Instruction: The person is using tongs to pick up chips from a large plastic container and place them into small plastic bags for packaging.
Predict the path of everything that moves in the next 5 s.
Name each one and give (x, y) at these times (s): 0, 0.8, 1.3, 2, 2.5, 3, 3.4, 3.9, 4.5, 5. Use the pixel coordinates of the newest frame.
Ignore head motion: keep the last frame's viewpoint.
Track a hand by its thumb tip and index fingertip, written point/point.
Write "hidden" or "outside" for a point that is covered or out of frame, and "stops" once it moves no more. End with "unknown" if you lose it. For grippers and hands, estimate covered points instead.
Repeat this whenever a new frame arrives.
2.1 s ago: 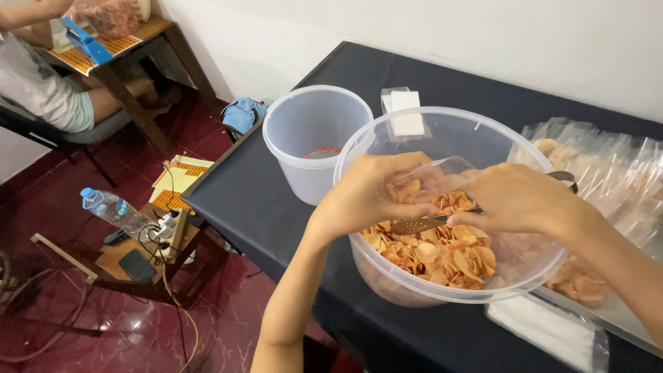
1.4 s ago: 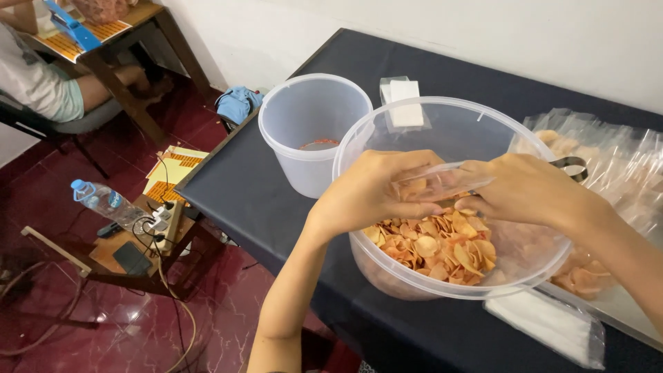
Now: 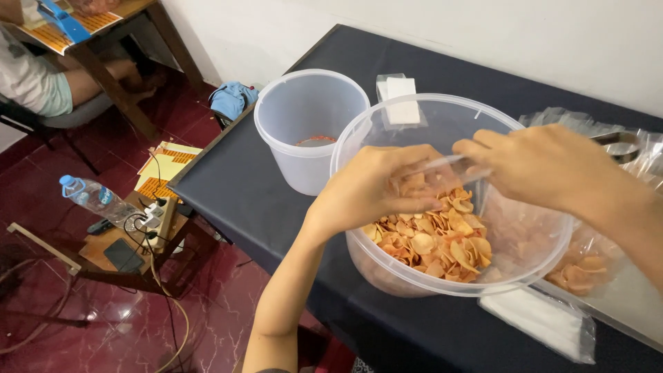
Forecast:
metal tongs: (497, 166) (600, 84) (617, 91) (577, 117) (623, 92) (445, 213) (475, 206) (469, 191) (473, 196) (478, 199)
small clear plastic bag of chips: (427, 180) (413, 154) (421, 153) (424, 159) (431, 159) (433, 184) (432, 193) (432, 202) (427, 189) (404, 171)
left hand: (445, 209)/(441, 182) (438, 178)/(428, 160) (445, 185)/(437, 161) (448, 188)/(441, 164) (453, 190)/(442, 171) (444, 221)/(437, 189) (450, 236)/(456, 194) (443, 234)/(454, 189) (446, 222)/(455, 184) (427, 173)/(428, 155)
right hand: (510, 159)/(464, 152) (643, 101)/(630, 74) outside/(651, 66) (627, 141)/(601, 93) outside (437, 227)/(437, 192) (439, 228)/(431, 205) (447, 220)/(425, 181) (439, 209)/(431, 207) (530, 232)/(537, 197)

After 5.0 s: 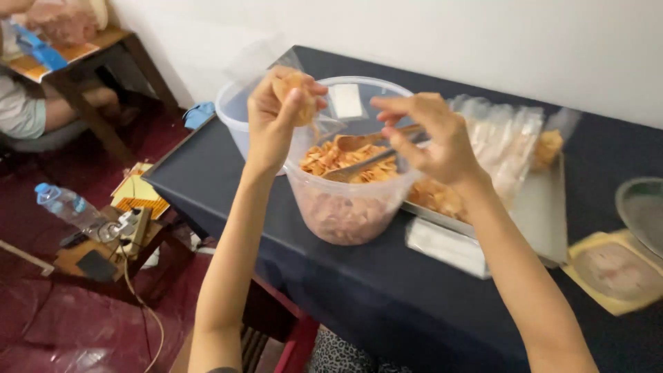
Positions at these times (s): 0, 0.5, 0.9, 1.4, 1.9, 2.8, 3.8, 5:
metal tongs: (371, 152) (371, 152) (371, 152) (371, 152) (368, 153) (364, 155) (387, 150) (396, 112)
small clear plastic bag of chips: (290, 91) (479, 216) (489, 215) (450, 200) (378, 161) (320, 89) (341, 117) (335, 109)
left hand: (299, 87)/(307, 84) (495, 232)/(498, 197) (499, 246)/(485, 195) (467, 238)/(449, 181) (397, 195)/(383, 136) (334, 119)/(336, 82) (339, 142)/(341, 109) (343, 135)/(345, 84)
right hand: (381, 133)/(375, 106) (478, 234)/(488, 210) (513, 208)/(516, 209) (475, 188)/(480, 194) (404, 142)/(407, 145) (360, 140)/(368, 127) (371, 162)/(392, 151) (395, 118)/(396, 110)

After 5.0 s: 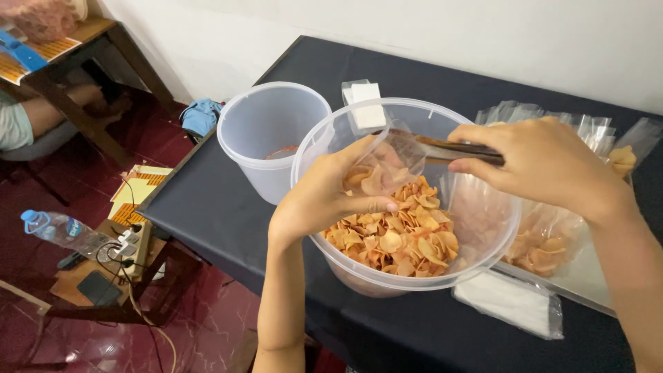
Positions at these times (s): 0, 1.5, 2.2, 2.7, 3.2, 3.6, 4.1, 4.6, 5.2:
metal tongs: (451, 151) (482, 122) (488, 131) (511, 97) (414, 157) (406, 196) (400, 188) stops
small clear plastic bag of chips: (381, 169) (366, 152) (367, 155) (370, 154) (368, 164) (355, 143) (364, 153) (565, 274) outside
left hand: (396, 210)/(394, 131) (395, 179)/(382, 158) (396, 182)/(380, 160) (395, 178)/(380, 160) (386, 180)/(378, 173) (380, 155)/(381, 136) (394, 182)/(385, 157) (618, 341)/(605, 231) outside
right hand: (454, 167)/(451, 150) (491, 157)/(484, 140) (512, 166)/(505, 141) (532, 131)/(522, 102) (404, 181)/(403, 151) (401, 219)/(420, 175) (404, 166)/(399, 156) (599, 274)/(599, 250) outside

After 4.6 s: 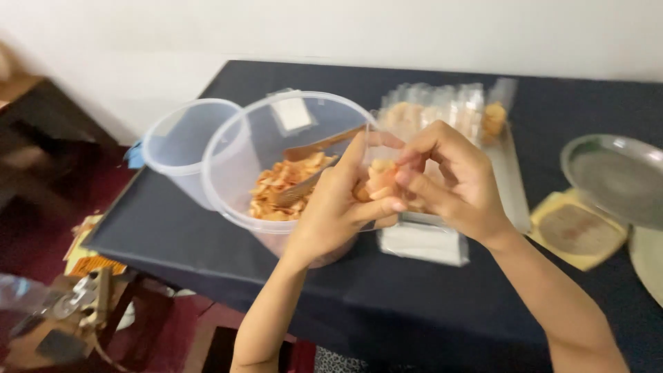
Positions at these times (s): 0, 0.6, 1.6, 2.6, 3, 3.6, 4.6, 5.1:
small clear plastic bag of chips: (382, 178) (506, 140) (526, 132) (526, 127) (530, 132) (530, 134) (532, 142) (619, 150)
left hand: (415, 212)/(399, 143) (515, 144)/(505, 131) (524, 124)/(524, 119) (526, 138)/(515, 103) (531, 140)/(524, 122) (536, 130)/(526, 116) (543, 139)/(525, 133) (620, 131)/(613, 133)
right hand: (401, 172)/(400, 157) (525, 125)/(527, 126) (538, 116)/(540, 112) (524, 141)/(540, 96) (527, 143)/(532, 111) (536, 134)/(541, 126) (536, 144)/(553, 135) (641, 140)/(655, 137)

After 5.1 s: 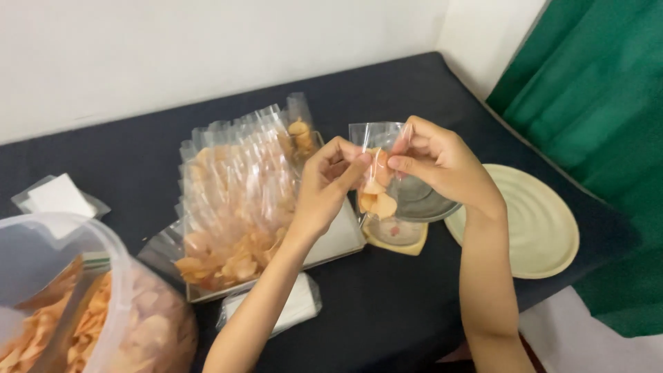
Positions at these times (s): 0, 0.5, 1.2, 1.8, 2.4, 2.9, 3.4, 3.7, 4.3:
small clear plastic bag of chips: (376, 176) (411, 169) (412, 181) stops
left hand: (369, 158)/(367, 159) (399, 144)/(394, 142) (394, 161)/(406, 151) (391, 159)/(398, 155) (393, 164)/(399, 157) (403, 168)/(393, 137) (384, 165)/(394, 147) stops
right hand: (387, 162)/(396, 156) (421, 152)/(425, 141) (424, 164)/(405, 131) (429, 162)/(416, 146) (437, 160)/(423, 145) (442, 166)/(438, 156) (443, 164)/(425, 143) (443, 162)/(429, 149) (433, 163)/(421, 141)

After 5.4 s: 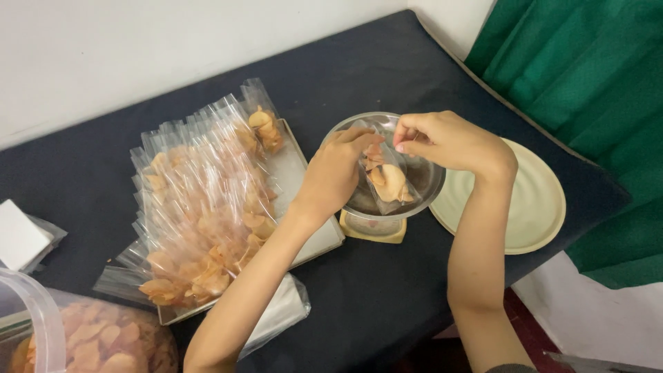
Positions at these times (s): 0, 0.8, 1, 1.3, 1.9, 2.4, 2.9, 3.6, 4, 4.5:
small clear plastic bag of chips: (385, 173) (384, 172) (383, 172) (383, 172) (385, 171) (381, 178) (381, 178) (386, 175) (379, 163) (337, 177)
left hand: (355, 153)/(380, 140) (359, 158)/(376, 149) (361, 159)/(376, 151) (365, 160)/(376, 150) (359, 153)/(379, 128) (327, 152)/(325, 115) (362, 161)/(356, 115) (362, 152)/(349, 119) (362, 138)/(340, 83) (315, 168)/(264, 113)
right hand: (401, 147)/(393, 137) (400, 146)/(393, 143) (396, 137)/(392, 139) (385, 137)/(393, 141) (393, 138)/(395, 135) (486, 112)/(493, 131) (430, 118)/(443, 135) (369, 137)/(375, 138) (379, 129)/(378, 129) (369, 138)/(365, 138)

